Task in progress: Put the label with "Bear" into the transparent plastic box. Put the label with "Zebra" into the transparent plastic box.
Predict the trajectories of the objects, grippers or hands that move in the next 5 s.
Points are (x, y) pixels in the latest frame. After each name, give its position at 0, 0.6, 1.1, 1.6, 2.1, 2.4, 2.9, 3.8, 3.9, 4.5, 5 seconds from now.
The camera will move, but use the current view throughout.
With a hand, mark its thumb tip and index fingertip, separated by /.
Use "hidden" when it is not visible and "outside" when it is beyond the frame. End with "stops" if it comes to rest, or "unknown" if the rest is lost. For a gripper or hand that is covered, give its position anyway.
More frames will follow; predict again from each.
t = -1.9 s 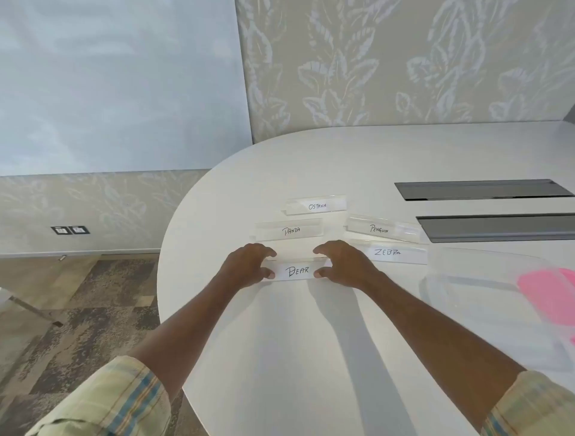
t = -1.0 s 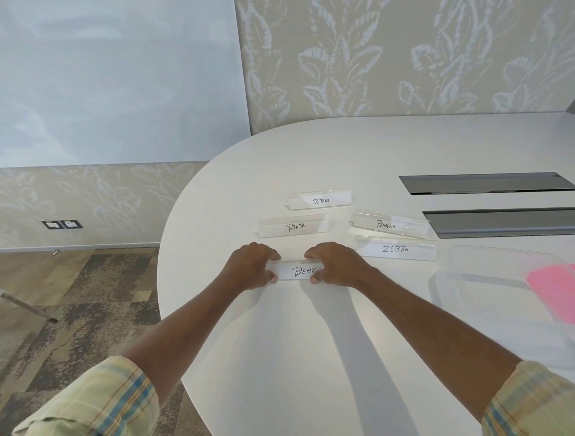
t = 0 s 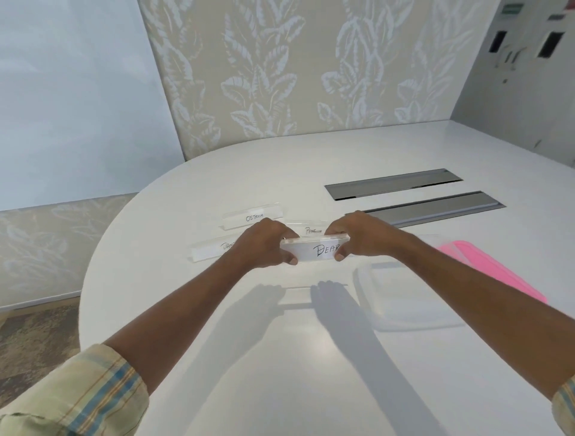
white label reading "Bear": (318, 249) (398, 246) (407, 256) (396, 272) stops
left hand: (297, 261)/(298, 235) (377, 255)/(378, 233) (392, 267)/(389, 240) (372, 247)/(371, 232) (363, 247)/(367, 235) (363, 247)/(367, 235) (364, 245)/(366, 230) (278, 252)/(278, 253) (280, 253)/(280, 254) (283, 252)/(285, 256) (285, 252)/(286, 255)
right hand: (342, 258)/(332, 238) (430, 260)/(414, 245) (438, 267)/(420, 254) (429, 281)/(416, 270) (420, 282)/(408, 268) (417, 278)/(404, 261) (414, 274)/(415, 257) (334, 225)/(335, 224) (337, 223)/(339, 227) (356, 232)/(354, 227) (355, 234)/(356, 229)

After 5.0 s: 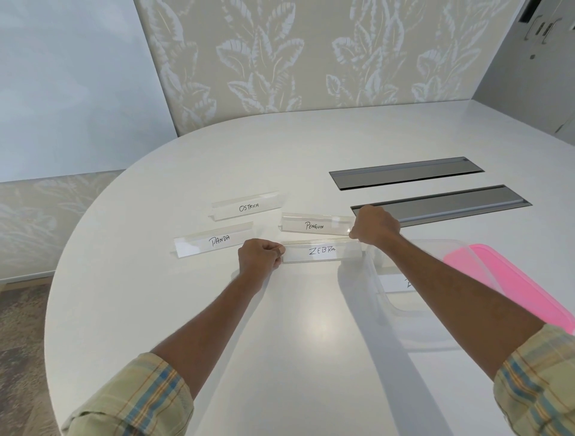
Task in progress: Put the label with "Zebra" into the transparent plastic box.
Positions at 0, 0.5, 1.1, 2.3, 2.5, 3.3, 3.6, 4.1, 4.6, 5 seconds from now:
white label reading "Zebra": (322, 251) (321, 238) (373, 230) (453, 266) (446, 264) (413, 280) (408, 282) (418, 281) stops
left hand: (280, 252)/(281, 255) (275, 236)/(276, 236) (309, 224)/(310, 224) (393, 255)/(400, 257) (393, 254)/(396, 255) (366, 254)/(369, 257) (360, 255)/(364, 258) (349, 255)/(351, 258) (257, 244)/(268, 245) (165, 237)/(175, 240)
right hand: (361, 234)/(363, 229) (360, 220)/(363, 218) (411, 205)/(417, 203) (452, 277)/(437, 247) (447, 274)/(433, 251) (425, 288)/(408, 263) (423, 290)/(404, 267) (418, 269)/(408, 243) (345, 214)/(351, 209) (279, 210)/(295, 214)

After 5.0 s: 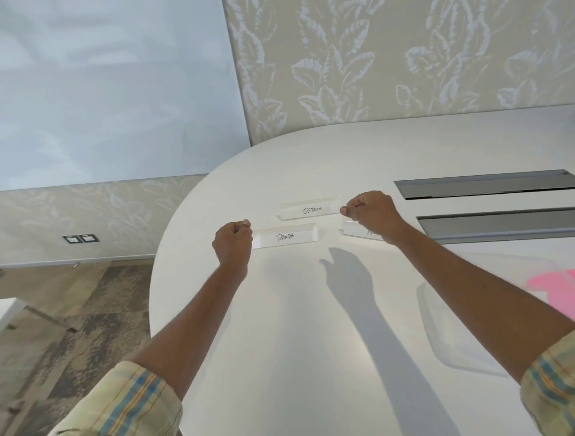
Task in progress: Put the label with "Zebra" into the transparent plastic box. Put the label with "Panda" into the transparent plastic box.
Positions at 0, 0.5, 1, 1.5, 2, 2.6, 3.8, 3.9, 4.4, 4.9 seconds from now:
white label reading "Panda": (283, 236) (283, 236) (282, 237) (289, 238) (309, 226) (398, 228) (508, 289) (507, 296) (509, 306) (508, 313)
left hand: (243, 228)/(250, 231) (241, 238)/(243, 243) (247, 238)/(247, 237) (252, 237)/(250, 237) (270, 227)/(267, 226) (350, 227)/(346, 225) (455, 272)/(456, 272) (457, 275)/(459, 275) (469, 285)/(469, 285) (471, 292)/(470, 290)
right hand: (343, 212)/(358, 217) (328, 233)/(331, 237) (324, 236)/(317, 234) (329, 237)/(335, 237) (357, 221)/(355, 220) (465, 228)/(464, 226) outside (570, 293)/outside (505, 315)/(488, 287) (507, 320)/(488, 300)

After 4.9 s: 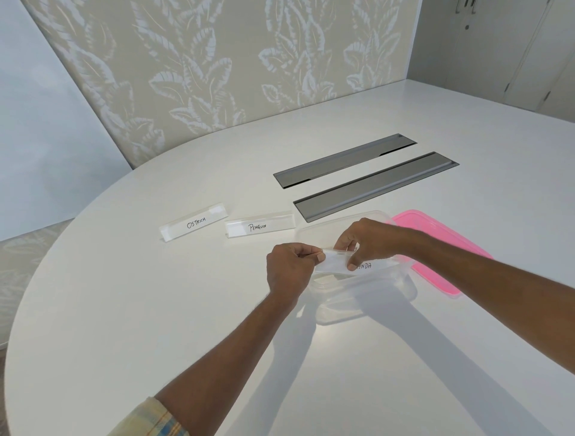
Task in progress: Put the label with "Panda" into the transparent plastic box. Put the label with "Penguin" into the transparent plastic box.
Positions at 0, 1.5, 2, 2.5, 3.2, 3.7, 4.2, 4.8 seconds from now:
white label reading "Panda": (355, 263) (352, 285) (361, 280) stops
white label reading "Penguin": (260, 226) (260, 226) (260, 226) (260, 226) (256, 224) (253, 226) (248, 225) (256, 211)
left hand: (321, 256)/(320, 256) (311, 249)/(302, 241) (261, 228)/(256, 228) (209, 214)/(207, 210) (225, 229)/(224, 223) (225, 233)/(221, 228) (216, 232)/(212, 228) (217, 216)/(212, 213)
right hand: (355, 269)/(342, 257) (352, 283)/(339, 269) (299, 225)/(301, 217) (256, 206)/(262, 202) (291, 213)/(286, 212) (293, 212)/(287, 214) (289, 209)/(283, 212) (304, 195)/(298, 194)

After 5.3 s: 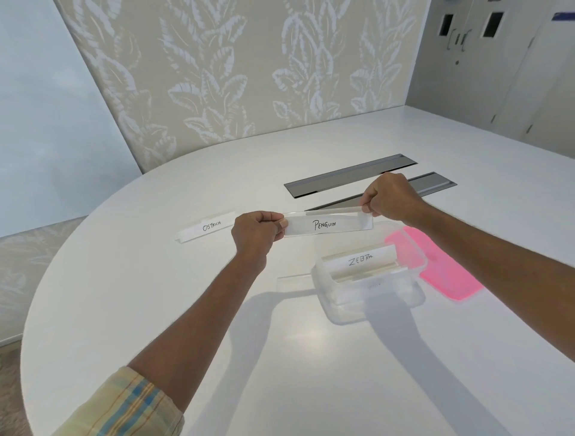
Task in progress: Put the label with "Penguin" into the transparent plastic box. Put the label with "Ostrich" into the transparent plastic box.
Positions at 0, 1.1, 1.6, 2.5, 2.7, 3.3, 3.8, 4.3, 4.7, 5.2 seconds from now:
white label reading "Penguin": (327, 224) (367, 259) (368, 263) (367, 285) (367, 288) (372, 286) stops
left hand: (286, 226)/(281, 223) (340, 255)/(341, 251) (342, 259)/(343, 255) (323, 250)/(328, 245) (323, 250)/(328, 246) (288, 237)/(291, 233) (208, 221)/(212, 220) (167, 233)/(172, 231) (174, 232)/(177, 232) (178, 233)/(177, 230)
right hand: (378, 209)/(369, 210) (374, 268)/(363, 254) (373, 271)/(361, 257) (368, 280)/(358, 266) (369, 286)/(356, 272) (342, 244)/(342, 235) (263, 211)/(268, 205) (238, 212)/(250, 213) (241, 215)/(239, 209) (244, 213)/(243, 203)

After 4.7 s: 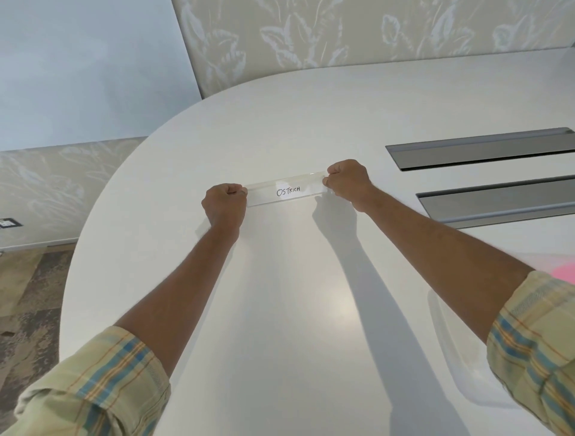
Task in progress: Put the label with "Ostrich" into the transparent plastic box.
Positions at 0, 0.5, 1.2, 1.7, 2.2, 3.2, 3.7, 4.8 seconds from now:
white label reading "Ostrich": (286, 190) (289, 190) (370, 182) (525, 237) outside (564, 304) (552, 309) (571, 321)
left hand: (242, 193)/(245, 193) (247, 195)/(247, 193) (305, 182)/(301, 181) (436, 231)/(433, 230) (516, 285)/(515, 282) (480, 288)/(477, 286) (471, 299)/(473, 293) (493, 287)/(489, 289)
right hand: (333, 186)/(335, 179) (339, 186)/(347, 174) (450, 171)/(444, 174) outside outside outside outside outside

